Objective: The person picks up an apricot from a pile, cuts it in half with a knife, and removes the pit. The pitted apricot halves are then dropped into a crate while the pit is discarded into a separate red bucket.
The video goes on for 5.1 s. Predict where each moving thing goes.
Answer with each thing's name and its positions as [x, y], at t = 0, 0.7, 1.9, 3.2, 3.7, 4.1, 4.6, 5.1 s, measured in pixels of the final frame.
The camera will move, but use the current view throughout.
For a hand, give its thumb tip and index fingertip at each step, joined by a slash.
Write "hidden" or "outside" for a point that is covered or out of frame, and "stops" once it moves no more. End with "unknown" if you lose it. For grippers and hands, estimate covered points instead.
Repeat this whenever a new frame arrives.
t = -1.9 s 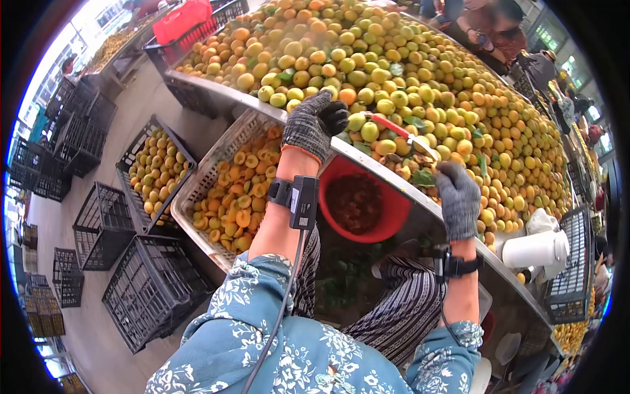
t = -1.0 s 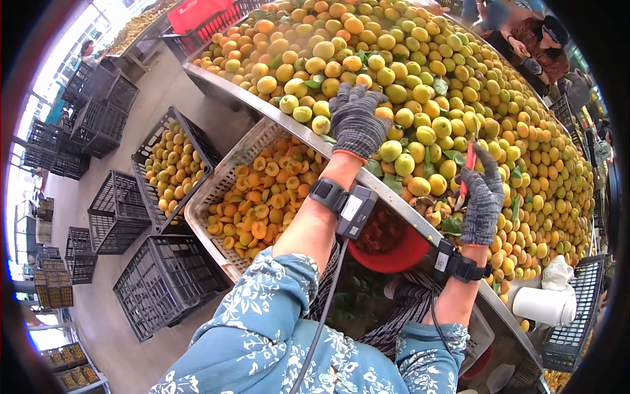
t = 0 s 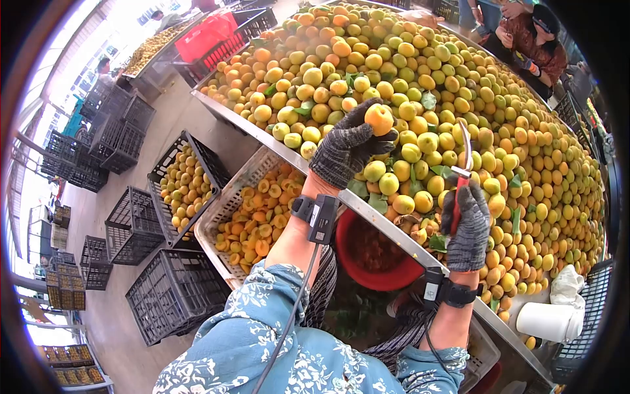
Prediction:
red-handled curved knife: [463, 183] [423, 186] [433, 193] [428, 192] [424, 190] [443, 197] [468, 197] [500, 205]
orange apricot: [379, 119] [408, 141] [429, 168] [424, 160] [423, 166] [395, 150] [444, 200] [443, 198]
left hand: [369, 127]/[378, 107] [401, 142]/[414, 128] [431, 160]/[441, 149] [413, 142]/[429, 154] [415, 146]/[427, 152] [393, 134]/[405, 147] [447, 216]/[456, 194] [440, 178]/[453, 183]
right hand: [463, 187]/[454, 182] [428, 190]/[416, 192] [433, 198]/[426, 197] [424, 198]/[418, 194] [419, 197]/[422, 184] [439, 208]/[434, 208] [444, 209]/[450, 192] [479, 208]/[468, 195]

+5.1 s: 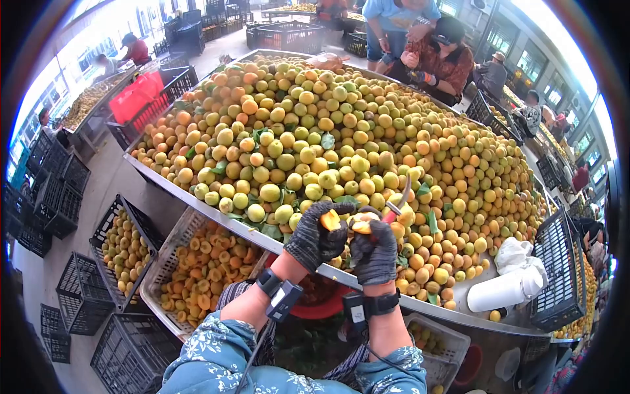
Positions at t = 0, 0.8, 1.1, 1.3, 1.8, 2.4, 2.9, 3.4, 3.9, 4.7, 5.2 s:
red-handled curved knife: [391, 213] [383, 216] [384, 217] [376, 218] [375, 222] [379, 220] [430, 223] [443, 228] [438, 231] [429, 227] [401, 216]
orange apricot: [345, 223] [345, 228] [341, 230] [341, 235] [342, 226] [325, 217] [351, 244] [363, 256] [369, 261] [374, 248] [363, 240]
left hand: [332, 207]/[348, 208] [347, 241]/[353, 227] [342, 224]/[352, 215] [343, 223]/[355, 221] [336, 211]/[348, 220] [332, 222]/[335, 203] [354, 257]/[359, 240] [364, 270]/[374, 248] [364, 266]/[378, 246] [378, 246]/[381, 237] [361, 245]/[369, 227]
right hand: [373, 221]/[364, 213] [359, 225]/[364, 208] [360, 223]/[363, 208] [357, 226]/[358, 215] [363, 224]/[364, 218] [368, 229]/[361, 226] [423, 217]/[412, 228] [436, 222]/[422, 227] [418, 223]/[417, 221] [425, 216]/[415, 226] [384, 216]/[383, 212]

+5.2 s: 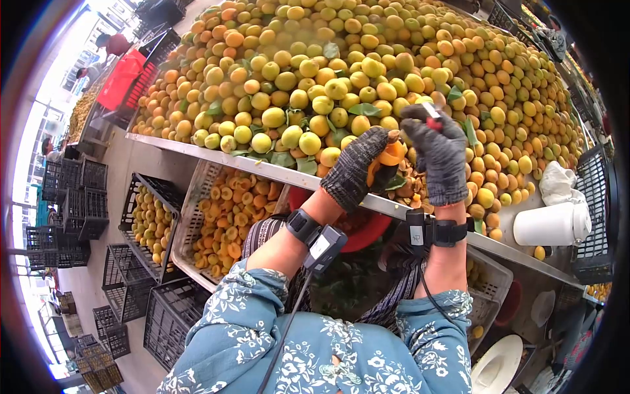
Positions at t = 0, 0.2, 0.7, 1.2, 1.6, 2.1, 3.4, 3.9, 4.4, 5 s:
red-handled curved knife: [433, 118] [401, 132] [346, 191] [497, 157] [502, 196] [511, 182] [366, 143] [374, 138] [371, 150] [378, 155]
orange apricot: [390, 154] [378, 160] [293, 134] [262, 135] [214, 169] hidden hidden hidden hidden hidden
yellow-green apricot: hidden hidden hidden hidden hidden hidden [332, 116] [356, 138] [353, 148] [361, 155]
left hand: [388, 159]/[395, 135] [376, 158]/[386, 138] [302, 132]/[303, 116] [251, 114]/[270, 110] [209, 159]/[211, 151] [339, 136]/[346, 133] [337, 126]/[349, 99] [370, 166]/[369, 123] [359, 168]/[362, 136] [361, 158]/[362, 142]
right hand: [410, 120]/[409, 115] [382, 142]/[386, 128] [346, 207]/[344, 193] [479, 152]/[480, 150] [492, 199]/[498, 194] [490, 186]/[493, 172] [367, 144]/[359, 148] [377, 139]/[370, 143] [368, 154]/[367, 154] [375, 156]/[371, 165]

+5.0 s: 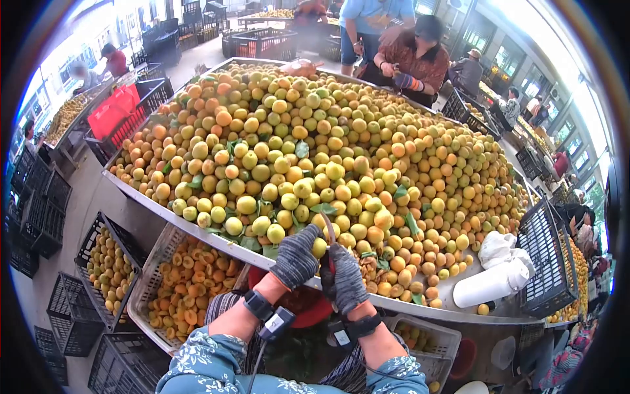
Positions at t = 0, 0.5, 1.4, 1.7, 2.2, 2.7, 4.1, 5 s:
red-handled curved knife: [332, 248] [360, 243] [328, 246] [326, 245] [329, 247] [334, 244] [321, 244] [323, 243]
yellow-green apricot: [318, 247] [311, 228] [314, 228] [316, 230] [319, 231] [326, 230] [319, 232] [324, 233]
left hand: [317, 250]/[320, 238] [328, 249]/[322, 216] [309, 227]/[327, 218] [309, 223]/[325, 216] [320, 226]/[327, 217] [319, 234]/[327, 229] [317, 219]/[324, 226] [317, 222]/[326, 225]
right hand: [330, 249]/[325, 256] [368, 238]/[350, 247] [325, 247]/[322, 247] [322, 248]/[318, 249] [323, 252]/[321, 249] [328, 249]/[326, 241] [319, 256]/[326, 247] [318, 247]/[311, 241]

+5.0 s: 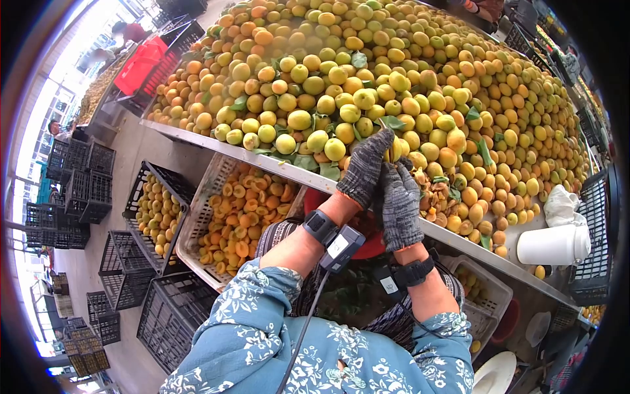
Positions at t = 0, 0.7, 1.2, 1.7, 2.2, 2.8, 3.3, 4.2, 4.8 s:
red-handled curved knife: [392, 161] [429, 152] [446, 156] [449, 156] [510, 159] [500, 157] [493, 153] [493, 159] [491, 163]
yellow-green apricot: [393, 149] [417, 157] [409, 158] [412, 163] [415, 189] [421, 195] stops
left hand: [385, 134]/[395, 139] [409, 142]/[419, 145] [394, 141]/[402, 143] [406, 154]/[414, 156] [410, 188]/[420, 174] [416, 199]/[421, 181] [415, 198]/[426, 176] [422, 206]/[428, 176] [427, 210]/[432, 188]
right hand: [386, 164]/[377, 157] [411, 164]/[416, 142] [432, 166]/[424, 147] [428, 167]/[422, 140] [500, 149]/[483, 140] [477, 141]/[472, 140] [470, 137]/[467, 138] [478, 145]/[469, 145] [484, 149]/[473, 152]

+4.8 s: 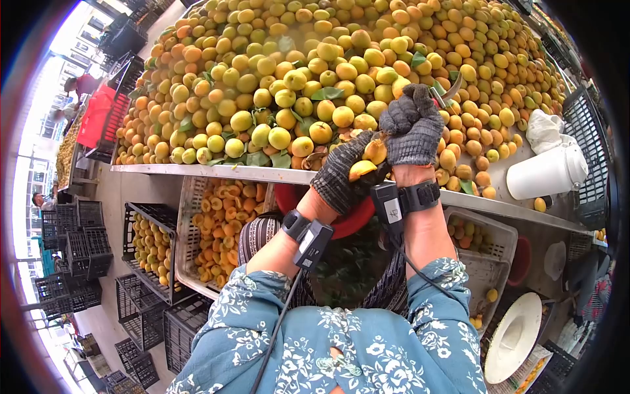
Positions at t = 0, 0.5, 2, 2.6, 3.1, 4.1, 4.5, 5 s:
red-handled curved knife: [437, 100] [366, 116] [418, 86] [372, 101] [331, 129] [337, 125] [334, 125] [339, 121]
yellow-green apricot: [369, 159] [347, 127] hidden hidden hidden hidden hidden hidden
yellow-green apricot: hidden hidden hidden [321, 104] [288, 101] [321, 110] [323, 114] [331, 111]
left hand: [383, 170]/[381, 146] [355, 130]/[359, 116] [297, 113]/[305, 106] [322, 112]/[325, 90] [279, 102]/[297, 83] [316, 111]/[326, 98] [315, 119]/[316, 100] [312, 107]/[329, 104]
right hand: [425, 88]/[413, 94] [347, 125]/[347, 113] [397, 90]/[405, 79] [355, 113]/[351, 94] [330, 130]/[327, 133] [332, 134]/[328, 129] [327, 145]/[327, 137] [338, 141]/[333, 131]

